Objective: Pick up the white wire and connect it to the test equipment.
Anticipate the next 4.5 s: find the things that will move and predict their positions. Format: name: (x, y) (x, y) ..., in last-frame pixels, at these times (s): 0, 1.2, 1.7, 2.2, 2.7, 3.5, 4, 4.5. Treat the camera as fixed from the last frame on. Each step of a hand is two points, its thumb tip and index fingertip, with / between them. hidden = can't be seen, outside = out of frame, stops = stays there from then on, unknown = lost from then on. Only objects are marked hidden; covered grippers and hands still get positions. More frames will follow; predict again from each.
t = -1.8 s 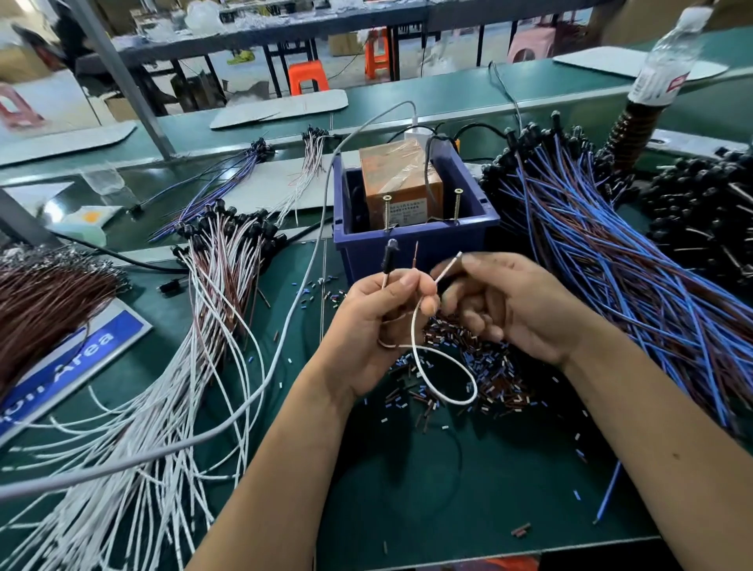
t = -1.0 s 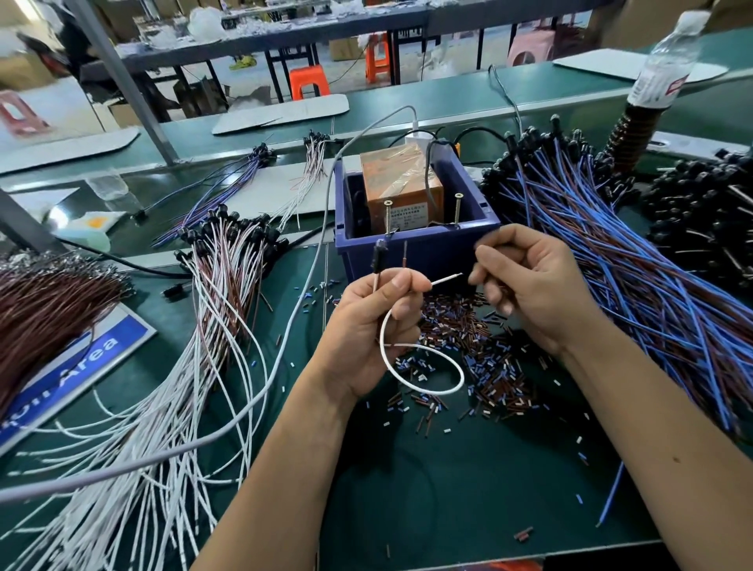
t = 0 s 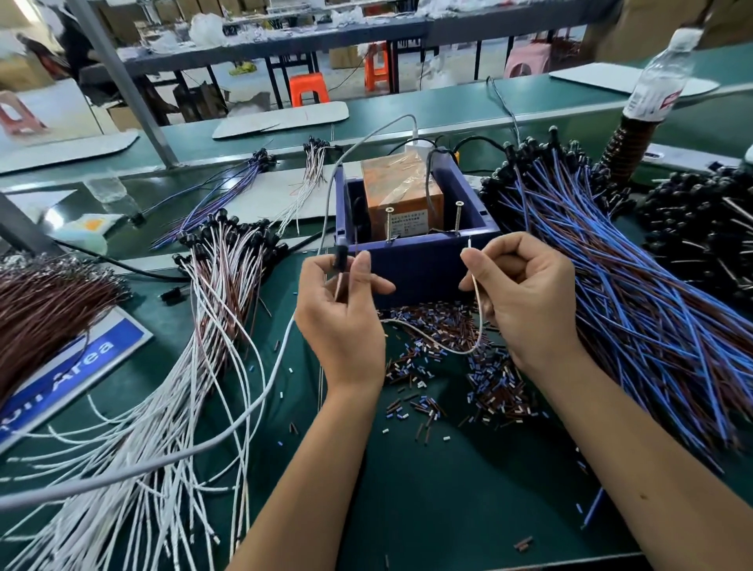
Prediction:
white wire with black indicator lamp: (426, 337) (424, 335) (599, 282) outside outside hidden hidden hidden
left hand: (357, 253)/(353, 267) (365, 259)/(387, 266) (557, 194)/(577, 197) outside outside outside/(745, 258) (645, 214)/(636, 246) (263, 334)/(255, 349)
right hand: (468, 249)/(479, 261) (474, 248)/(466, 238) (617, 209)/(610, 196) outside outside (725, 245)/outside outside (291, 309)/(297, 321)

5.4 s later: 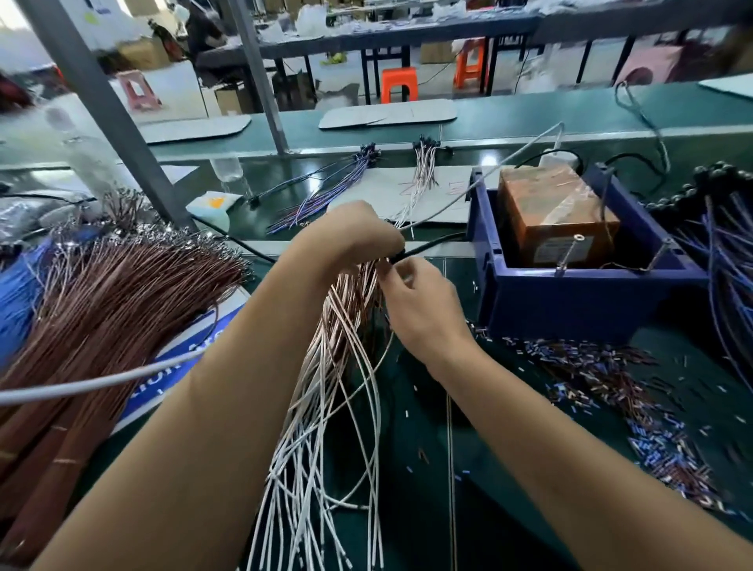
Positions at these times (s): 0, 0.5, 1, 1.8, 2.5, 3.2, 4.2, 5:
white wire with black indicator lamp: hidden (403, 333) (435, 217) (611, 332) (624, 342) (624, 349) (508, 486) (602, 469)
left hand: (383, 244)/(378, 252) (405, 252)/(402, 261) (391, 50)/(420, 78) (584, 344)/(579, 339) (553, 331)/(546, 351) (557, 320)/(572, 335) (604, 338)/(614, 361) (571, 303)/(580, 314)
right hand: (382, 261)/(384, 284) (392, 300)/(389, 307) (436, 236)/(436, 225) (611, 333)/(600, 330) (687, 307)/(680, 335) outside (648, 316)/(637, 339) (688, 295)/(662, 295)

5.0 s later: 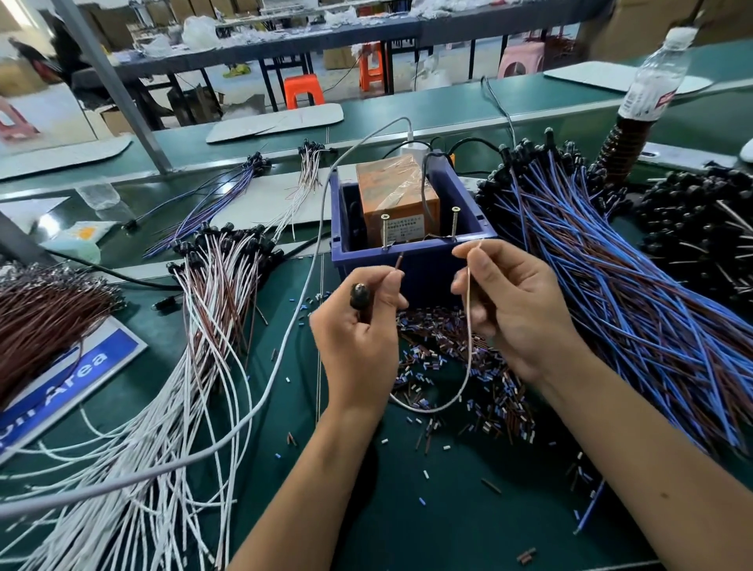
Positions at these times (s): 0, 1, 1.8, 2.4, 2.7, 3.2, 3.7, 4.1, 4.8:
white wire with black indicator lamp: (429, 411) (428, 371) (427, 373) outside outside outside hidden hidden hidden
left hand: (390, 274)/(400, 283) (362, 269)/(370, 256) (353, 274)/(364, 263) (741, 173)/outside outside outside outside (452, 403)/(443, 420) (223, 267)/(205, 247)
right hand: (474, 252)/(459, 255) (486, 260)/(473, 241) (485, 262)/(472, 243) outside outside outside outside (430, 323)/(443, 332) (279, 336)/(276, 332)

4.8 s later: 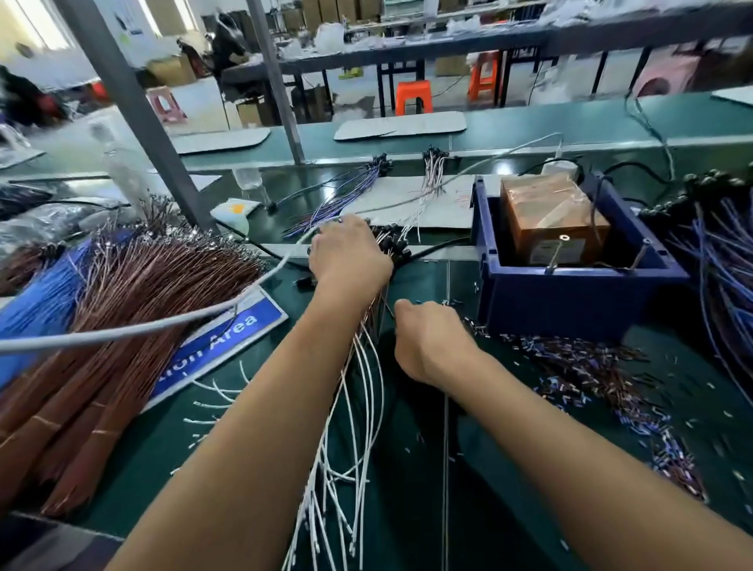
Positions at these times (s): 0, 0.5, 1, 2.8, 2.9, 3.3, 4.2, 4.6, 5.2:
white wire with black indicator lamp: hidden hidden (391, 340) (606, 223) (600, 258) (599, 340) (596, 344) stops
left hand: (368, 260)/(353, 238) (361, 243)/(354, 227) (409, 291)/(405, 310) unknown
right hand: (408, 333)/(407, 329) (414, 329)/(411, 327) (429, 305)/(418, 322) (676, 230)/(631, 239) (652, 289)/(617, 282) (567, 375)/(552, 365) (615, 337)/(612, 336) (601, 330)/(603, 339) (594, 330)/(601, 344)

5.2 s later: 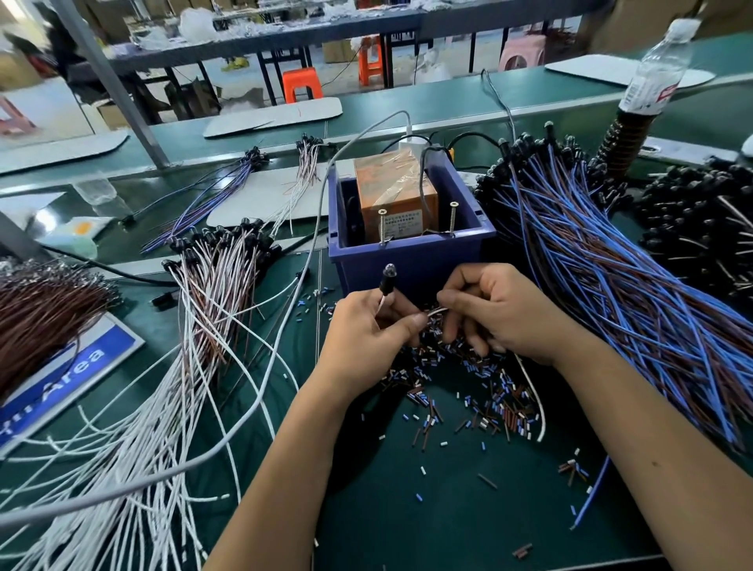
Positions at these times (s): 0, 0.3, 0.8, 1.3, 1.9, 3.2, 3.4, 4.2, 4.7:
white wire with black indicator lamp: (438, 311) (439, 312) (427, 283) (438, 281) (409, 334) (464, 351) (465, 357) (465, 345) (435, 317)
left hand: (418, 319)/(415, 327) (418, 319)/(415, 327) (399, 302)/(397, 313) (405, 305)/(397, 309) (415, 297)/(417, 304) (416, 291)/(419, 306) (423, 301)/(412, 312) (415, 286)/(416, 302) (375, 259)/(404, 272)
right hand: (437, 293)/(445, 305) (440, 294)/(448, 308) (468, 276)/(440, 278) (535, 212)/(502, 231) (422, 323)/(428, 328) (440, 265)/(445, 280) (436, 273)/(442, 285) (444, 270)/(419, 275) (465, 245)/(456, 252)

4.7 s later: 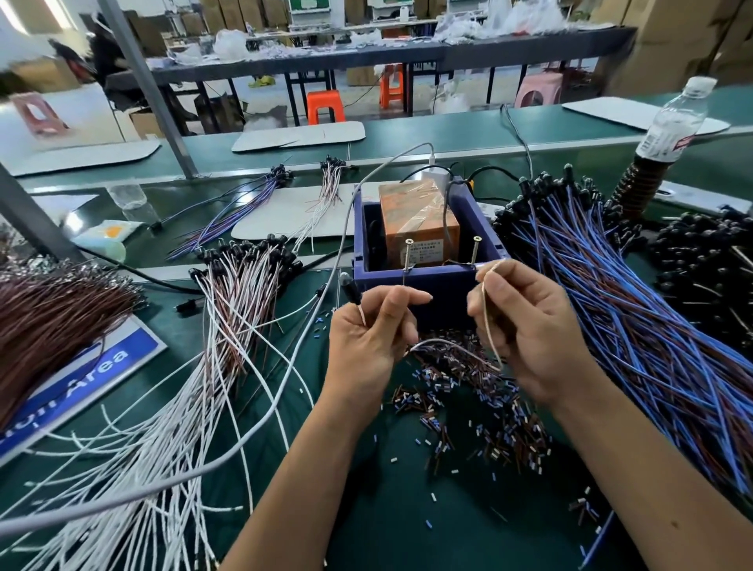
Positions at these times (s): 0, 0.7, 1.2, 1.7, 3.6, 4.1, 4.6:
white wire with black indicator lamp: (453, 345) (446, 337) (446, 337) (450, 340) (401, 244) (276, 33) (341, 160)
left hand: (400, 286)/(427, 300) (394, 275)/(399, 284) (394, 273)/(403, 287) (400, 278)/(406, 292) (302, 122)/(305, 127) unknown
right hand: (486, 278)/(477, 285) (497, 272)/(483, 281) (499, 272)/(487, 282) (505, 270)/(493, 285) (512, 211)/(498, 215) outside/(271, 39) (325, 122)/(321, 140)

